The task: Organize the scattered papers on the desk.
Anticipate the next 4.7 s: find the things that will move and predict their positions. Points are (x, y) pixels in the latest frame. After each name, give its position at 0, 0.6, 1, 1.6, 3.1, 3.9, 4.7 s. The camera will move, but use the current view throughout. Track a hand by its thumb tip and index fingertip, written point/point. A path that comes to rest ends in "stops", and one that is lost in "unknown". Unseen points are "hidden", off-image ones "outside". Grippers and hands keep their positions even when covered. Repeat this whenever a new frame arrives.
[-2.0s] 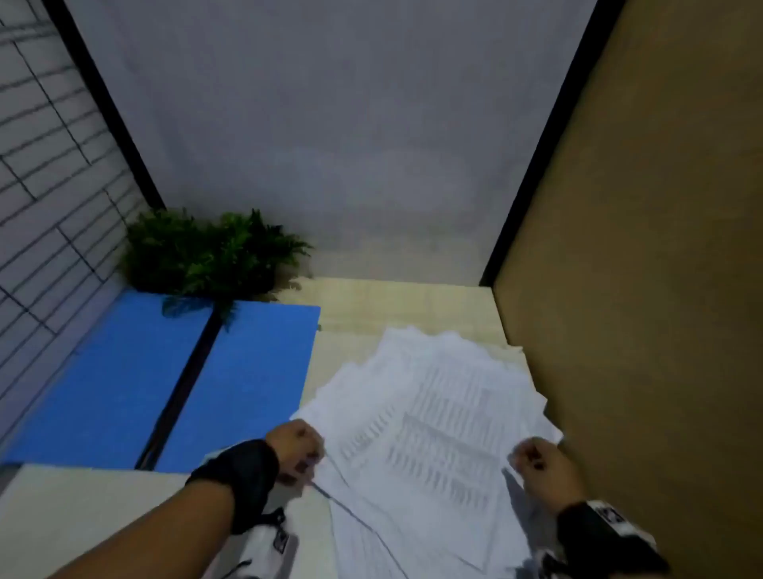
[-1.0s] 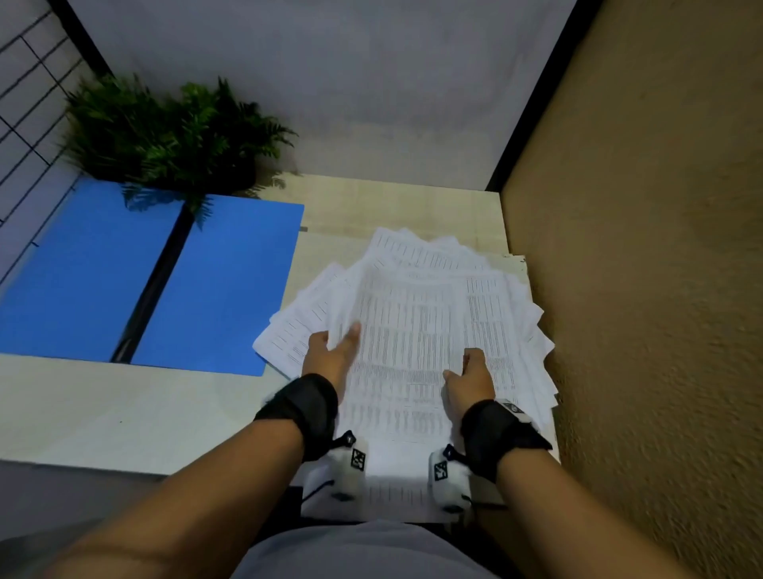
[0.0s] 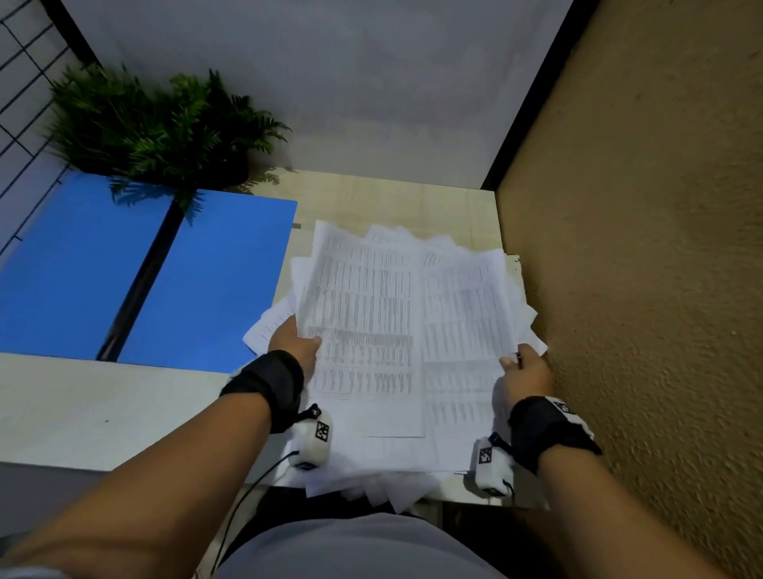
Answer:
stack of white printed papers: (399, 346) (390, 357) (367, 353) (366, 351) (379, 358) (383, 364) (397, 372)
left hand: (319, 337)/(318, 323) (339, 343)/(304, 319) (282, 351)/(274, 346) (302, 351)/(294, 335) (326, 339)/(306, 318) (331, 350)/(318, 353) (302, 337)/(287, 322)
right hand: (511, 362)/(509, 353) (446, 341)/(443, 350) (450, 337)/(482, 336) (433, 349)/(448, 348) (433, 353)/(426, 338) (460, 364)/(465, 372) (452, 382)/(451, 364)

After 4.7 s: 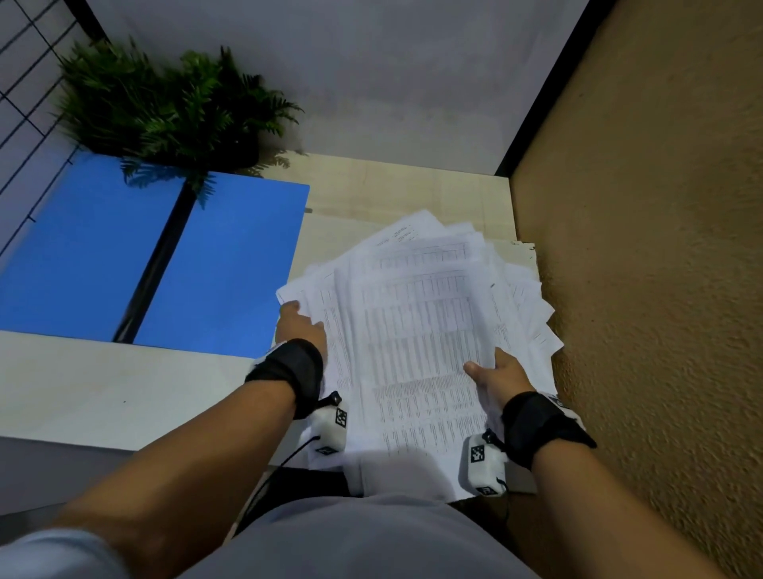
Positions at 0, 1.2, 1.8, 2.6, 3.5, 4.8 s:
stack of white printed papers: (411, 358) (433, 347) (419, 342) (377, 343) (379, 353) (377, 342)
left hand: (316, 322)/(301, 307) (318, 275)/(311, 254) (358, 361)/(354, 377) (306, 340)/(291, 325) (315, 351)/(316, 344) (310, 351)/(299, 337)
right hand: (466, 369)/(465, 351) (486, 350)/(485, 349) (465, 333)/(482, 338) (457, 345)/(487, 335) (560, 325)/(559, 326) (450, 350)/(464, 336)

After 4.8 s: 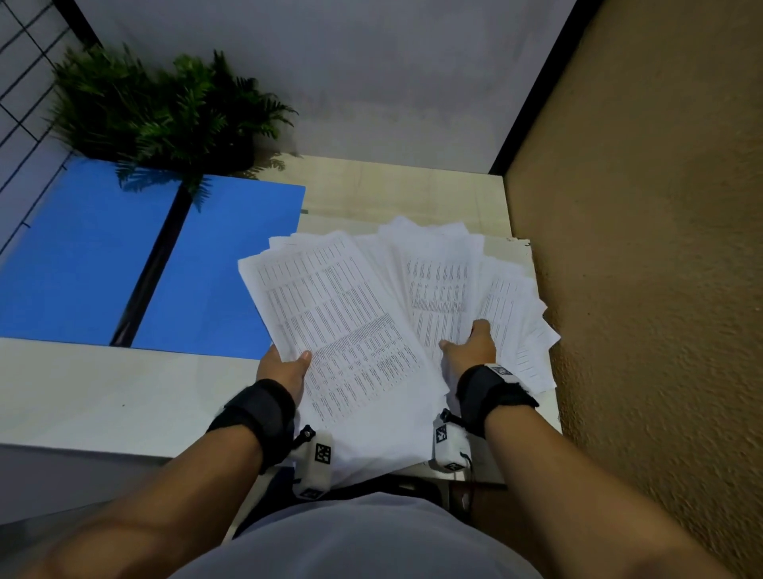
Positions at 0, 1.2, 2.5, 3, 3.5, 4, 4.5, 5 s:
stack of white printed papers: (376, 340) (382, 352) (394, 337) (379, 356) (386, 348) (368, 343) (369, 337) (390, 343)
left hand: (308, 351)/(297, 337) (315, 360)/(309, 344) (318, 342)/(304, 345) (315, 357)/(305, 348) (315, 355)/(304, 351) (303, 366)/(296, 343) (293, 370)/(285, 350) (315, 372)/(310, 344)
right hand: (448, 346)/(462, 332) (477, 351)/(505, 338) (502, 285)/(509, 271) (442, 347)/(442, 350) (446, 346)/(460, 343) (433, 330)/(463, 327) (493, 320)/(506, 300) (546, 254)/(560, 236)

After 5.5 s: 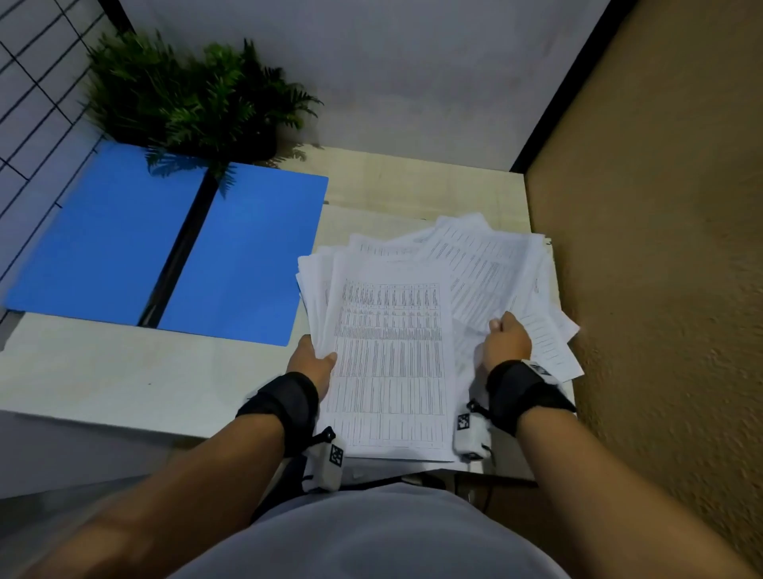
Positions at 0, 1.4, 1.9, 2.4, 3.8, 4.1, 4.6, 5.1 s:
left hand: (332, 351)/(323, 342) (325, 357)/(307, 338) (328, 356)/(315, 337) (337, 353)/(321, 302) (324, 342)/(326, 342) (336, 337)/(345, 332) (335, 308)/(343, 325) (360, 337)/(334, 326)
right hand: (496, 331)/(498, 326) (517, 341)/(533, 349) (652, 272)/(653, 267) (674, 219)/(717, 218) (496, 280)/(481, 270) (443, 306)/(432, 302) (456, 320)/(434, 307) (433, 333)/(446, 305)

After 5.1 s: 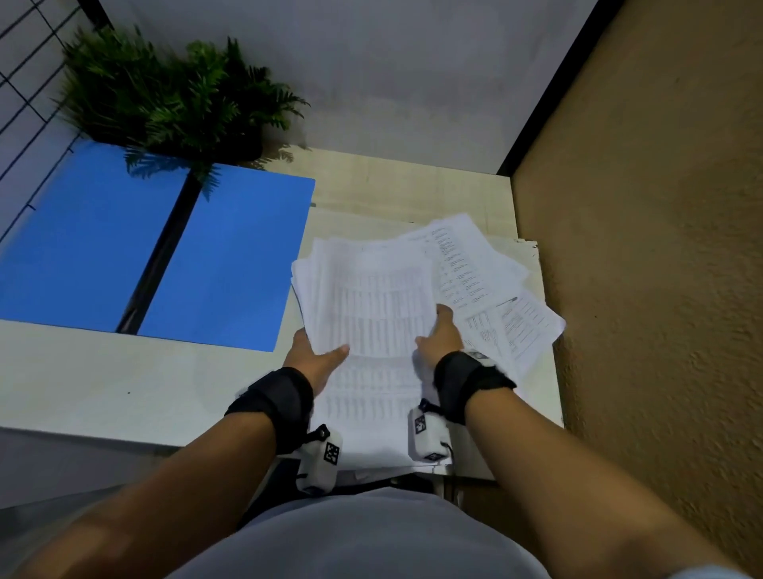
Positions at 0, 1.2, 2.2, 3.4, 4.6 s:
stack of white printed papers: (376, 346) (381, 332) (391, 325) (374, 318) (385, 331)
left hand: (348, 342)/(321, 331) (337, 335)/(327, 317) (344, 309)/(343, 304) (322, 317)/(318, 308) (330, 339)/(312, 325)
right hand: (421, 337)/(434, 309) (500, 293)/(493, 306) (505, 328)/(511, 333) (523, 324)/(522, 313) (487, 330)/(526, 323)

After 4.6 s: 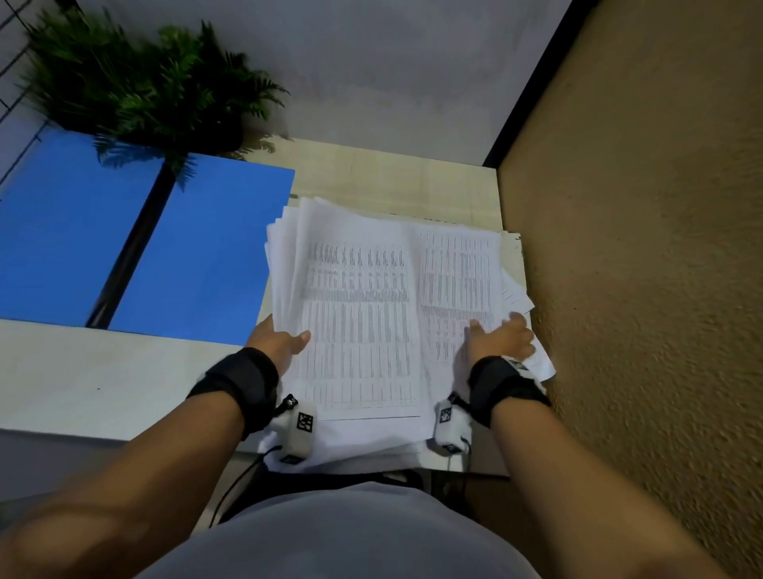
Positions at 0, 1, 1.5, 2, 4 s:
stack of white printed papers: (364, 325) (370, 303) (343, 296) (335, 329) (377, 335)
left hand: (308, 333)/(291, 319) (322, 309)/(315, 311) (316, 314)/(295, 321) (287, 330)/(271, 330) (341, 337)/(321, 324)
right hand: (467, 323)/(506, 315) (415, 364)/(412, 341) (394, 346)/(401, 332) (450, 329)/(464, 327) (473, 364)/(481, 378)

